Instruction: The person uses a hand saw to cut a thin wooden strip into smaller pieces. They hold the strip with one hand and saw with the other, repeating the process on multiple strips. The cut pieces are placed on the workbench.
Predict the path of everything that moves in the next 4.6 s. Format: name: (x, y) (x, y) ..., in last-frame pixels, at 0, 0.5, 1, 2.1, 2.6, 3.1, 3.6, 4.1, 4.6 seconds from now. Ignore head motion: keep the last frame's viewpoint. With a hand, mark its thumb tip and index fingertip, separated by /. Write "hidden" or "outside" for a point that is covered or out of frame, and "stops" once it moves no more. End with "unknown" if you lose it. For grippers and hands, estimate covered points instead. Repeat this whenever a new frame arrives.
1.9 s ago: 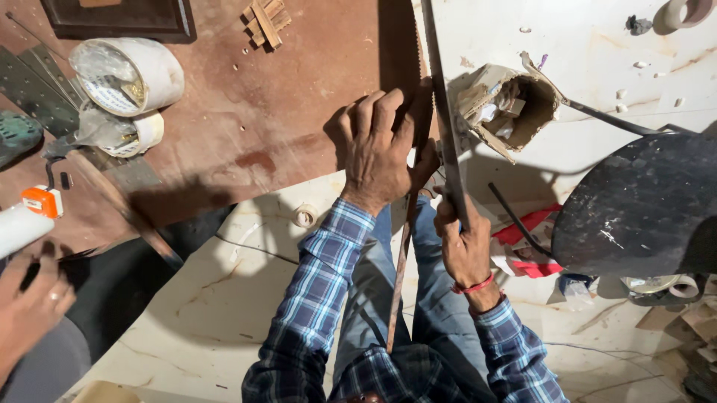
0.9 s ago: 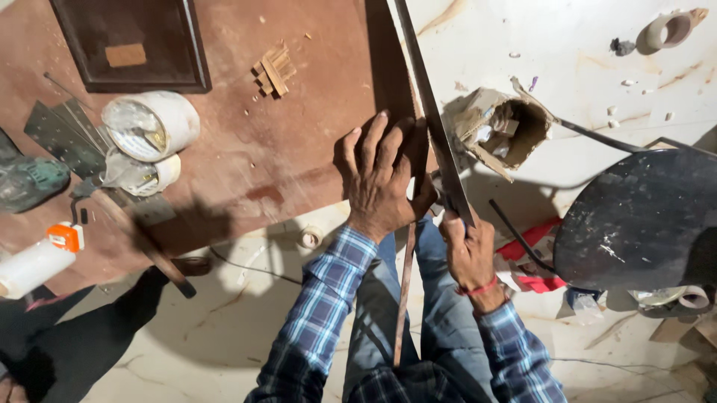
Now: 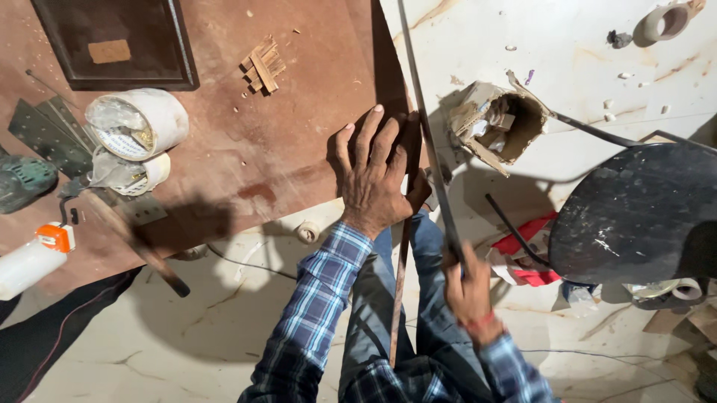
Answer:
hand saw: (429, 146) (431, 151) (438, 160) (432, 135) (429, 140) (426, 143) (431, 149) (427, 142) (427, 192)
left hand: (417, 169)/(398, 150) (403, 163)/(397, 153) (406, 166)/(397, 158) (405, 170)/(422, 195) (407, 171)/(421, 197) (408, 173)/(420, 184) (403, 168)/(420, 194) (403, 167)/(420, 194) (405, 169)/(425, 199)
right hand: (453, 254)/(444, 252) (452, 259)/(443, 251) (458, 264)/(450, 262) (442, 228)/(435, 242) (443, 236)/(433, 230) (443, 244)/(437, 234) (446, 245)/(439, 248) (443, 234)/(437, 222) (448, 326)/(442, 314)

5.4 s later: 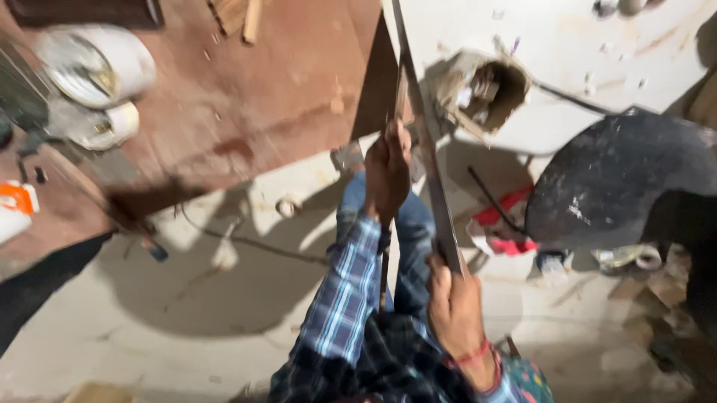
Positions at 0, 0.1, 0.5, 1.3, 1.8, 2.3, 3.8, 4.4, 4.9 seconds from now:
hand saw: (426, 146) (416, 91) (426, 151) (421, 134) (425, 155) (445, 180) (428, 187) (413, 176) (413, 115)
left hand: (392, 126)/(402, 157) (391, 120)/(405, 149) (391, 123)/(399, 156) (391, 123)/(405, 152) (390, 121)/(402, 152) (390, 126)/(400, 154) (392, 129)/(403, 147) (384, 119)/(397, 148) (381, 132)/(399, 137)
right hand: (443, 264)/(431, 252) (425, 181)/(417, 185) (442, 263)/(431, 255) (433, 243)/(429, 221) (430, 232)/(420, 231) (464, 307)/(450, 300) (442, 293)/(431, 279) (429, 297)/(420, 290) (431, 233)/(425, 227)

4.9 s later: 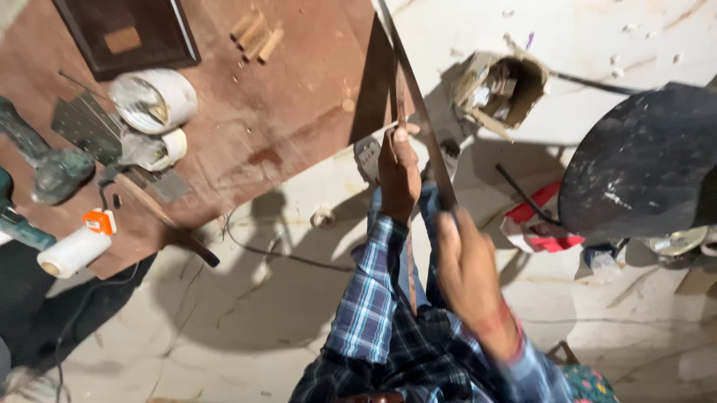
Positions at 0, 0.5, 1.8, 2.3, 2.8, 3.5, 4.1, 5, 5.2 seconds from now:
hand saw: (421, 112) (430, 134) (413, 109) (409, 103) (413, 105) (429, 173) (419, 161) (433, 64) (426, 71)
long thin wooden strip: (406, 185) (407, 182) (405, 186) (401, 192) (405, 195) (400, 186) (404, 186) (418, 172) (419, 167)
left hand: (397, 133)/(414, 136) (403, 135)/(416, 127) (396, 127)/(407, 138) (391, 126)/(410, 129) (391, 125)/(410, 124) (389, 131)/(408, 139) (407, 135)/(396, 130) (416, 134)/(427, 123) (414, 133)/(427, 121)
right hand: (447, 218)/(443, 215) (464, 254)/(458, 254) (428, 183)/(430, 176) (420, 155)/(423, 163) (418, 152)/(418, 157) (463, 288)/(454, 284) (445, 256)/(443, 245) (452, 148)/(441, 161) (437, 135)/(433, 149)

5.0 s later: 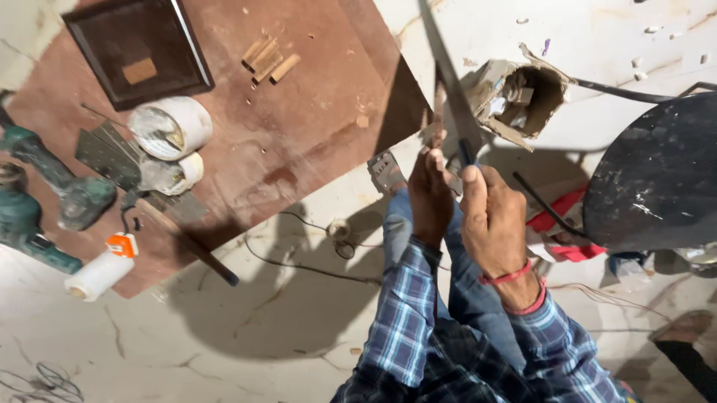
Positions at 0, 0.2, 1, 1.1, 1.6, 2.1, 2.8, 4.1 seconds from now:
hand saw: (450, 84) (442, 91) (668, 43) (624, 29) (437, 103) (441, 103) (437, 104) (433, 89)
left hand: (433, 152)/(443, 139) (431, 151)/(444, 138) (422, 143)/(439, 136) (421, 140)/(437, 139) (422, 140)/(438, 126) (420, 143)/(437, 141) (420, 141)/(437, 141) (426, 145)/(442, 156)
right hand: (473, 169)/(461, 182) (457, 156)/(452, 169) (591, 134)/(540, 137) (571, 145)/(534, 164) (471, 220)/(471, 239) (473, 210)/(467, 228) (467, 207)/(460, 212) (455, 170)/(461, 196)

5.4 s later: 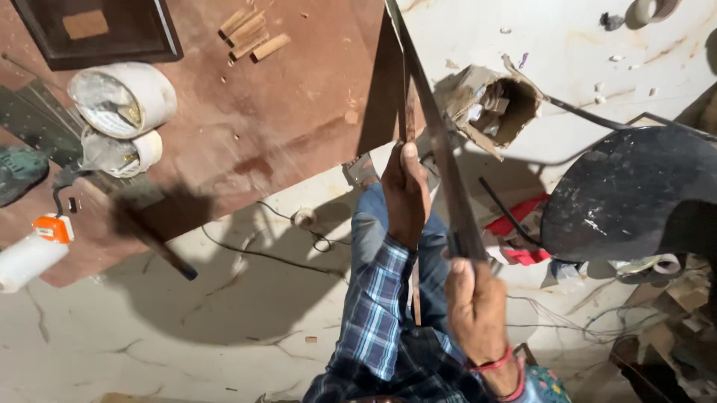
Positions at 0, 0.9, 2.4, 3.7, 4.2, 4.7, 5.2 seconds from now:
hand saw: (439, 140) (417, 63) (426, 99) (410, 83) (395, 126) (389, 158) (396, 171)
long thin wooden strip: (412, 190) (413, 195) (404, 209) (391, 158) (391, 158) hidden hidden
left hand: (407, 148)/(418, 170) (408, 143)/(423, 151) (396, 138)/(409, 126) outside unknown
right hand: (456, 247)/(445, 256) (437, 141)/(432, 160) (430, 171)/(436, 176) (430, 204)/(426, 194) (425, 224)/(431, 206) (388, 298)/(402, 285) (402, 304)/(414, 291)

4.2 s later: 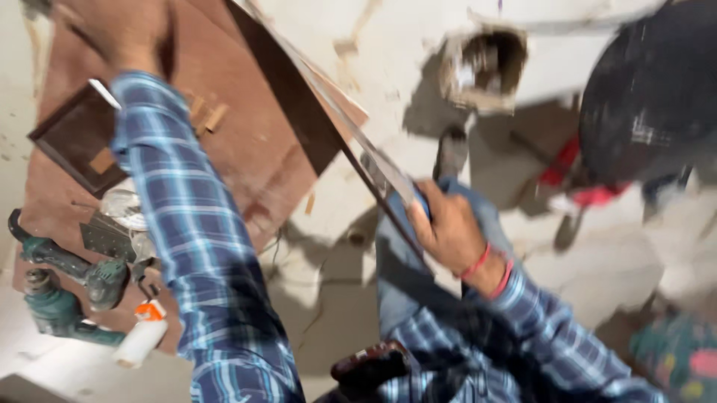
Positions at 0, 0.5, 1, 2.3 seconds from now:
hand saw: (347, 129) (349, 159) (359, 168) (416, 162)
long thin wooden strip: (361, 170) hidden hidden (399, 202)
right hand: (413, 204)/(414, 185) (406, 284)/(419, 269) (424, 286)/(434, 270) (466, 267)/(460, 267)

